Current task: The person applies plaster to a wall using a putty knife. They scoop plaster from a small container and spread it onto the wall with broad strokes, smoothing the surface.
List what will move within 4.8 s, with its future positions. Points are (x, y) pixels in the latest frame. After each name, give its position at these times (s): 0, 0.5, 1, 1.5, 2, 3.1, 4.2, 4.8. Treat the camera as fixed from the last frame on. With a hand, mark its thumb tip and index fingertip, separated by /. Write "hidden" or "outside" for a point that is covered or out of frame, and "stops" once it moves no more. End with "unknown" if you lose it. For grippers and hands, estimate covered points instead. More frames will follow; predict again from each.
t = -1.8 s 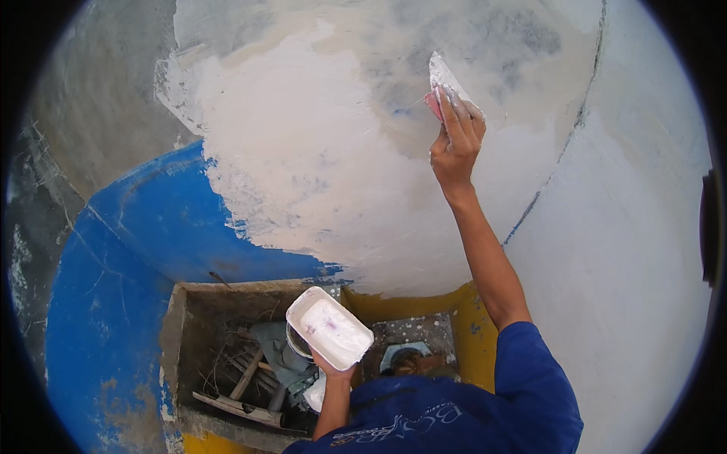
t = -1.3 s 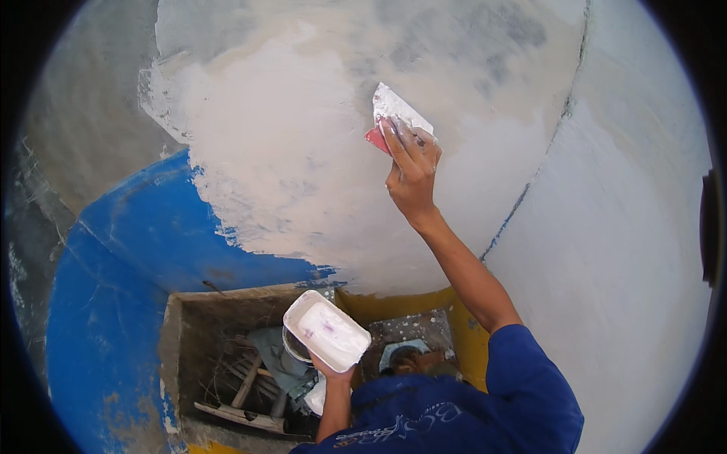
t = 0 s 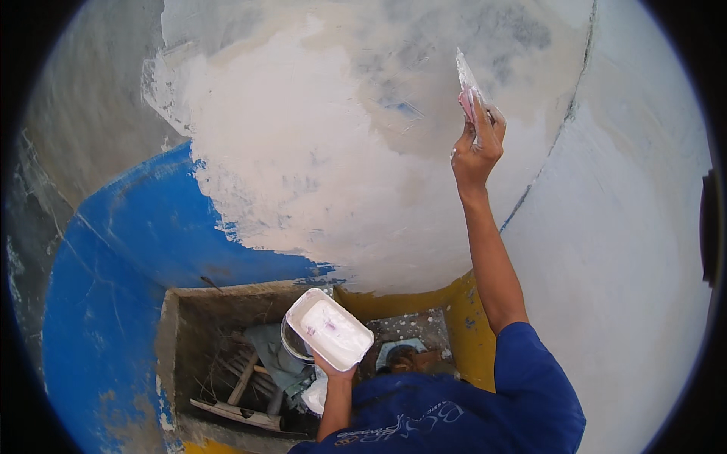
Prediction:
red plaster-coated putty knife: (468, 89) (411, 118) (473, 120) (434, 129) (448, 118) (451, 138) (464, 132) (434, 126)
right hand: (461, 130)/(463, 100) (402, 160)/(398, 132) (464, 154)/(466, 126) (415, 166)/(414, 138) (440, 155)/(440, 125) (439, 171)/(445, 145) (455, 166)/(456, 141) (431, 165)/(425, 138)

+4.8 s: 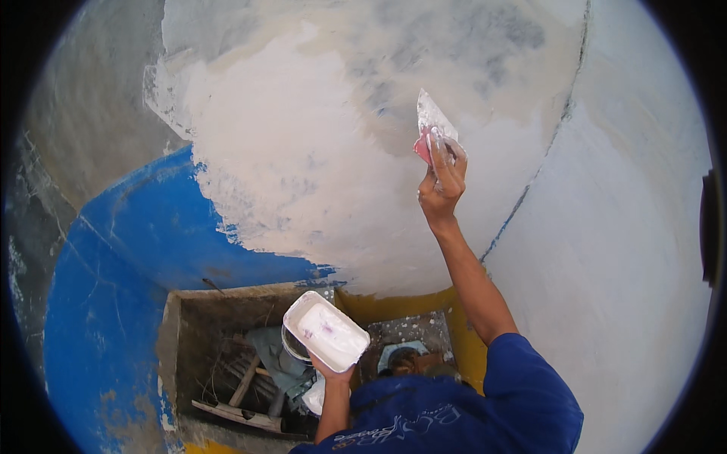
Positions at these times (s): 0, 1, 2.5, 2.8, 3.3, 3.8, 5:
red plaster-coated putty knife: (433, 128) (420, 163) (487, 124) (514, 127) (447, 171) (437, 183) (491, 118)
right hand: (431, 167)/(424, 140) (429, 193)/(415, 172) (479, 159)/(477, 135) (514, 150)/(519, 132) (460, 192)/(450, 172) (449, 202)/(439, 180) (499, 146)/(492, 120)

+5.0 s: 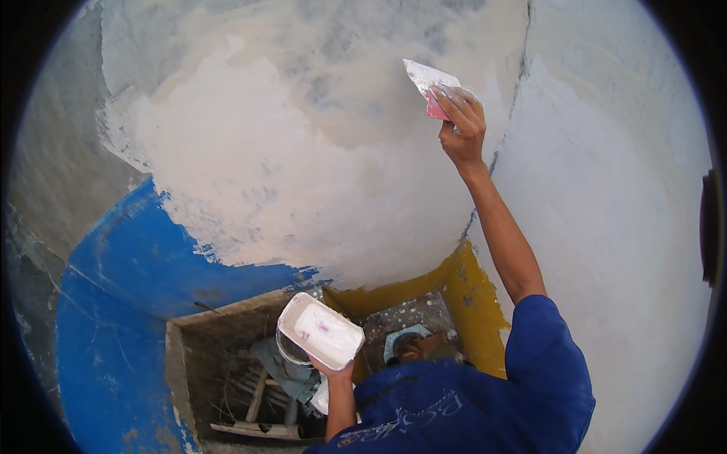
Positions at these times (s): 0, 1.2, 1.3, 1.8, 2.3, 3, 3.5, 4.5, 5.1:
red plaster-coated putty knife: (434, 89) (411, 150) (402, 176) (412, 151) (409, 178) (429, 118) (446, 114) (429, 118) (415, 131)
right hand: (448, 115)/(434, 90) (426, 169)/(407, 151) (422, 190)/(403, 175) (424, 173)/(413, 149) (423, 194)/(407, 177) (435, 144)/(431, 120) (456, 141)/(447, 116) (442, 145)/(427, 121) (433, 150)/(415, 129)

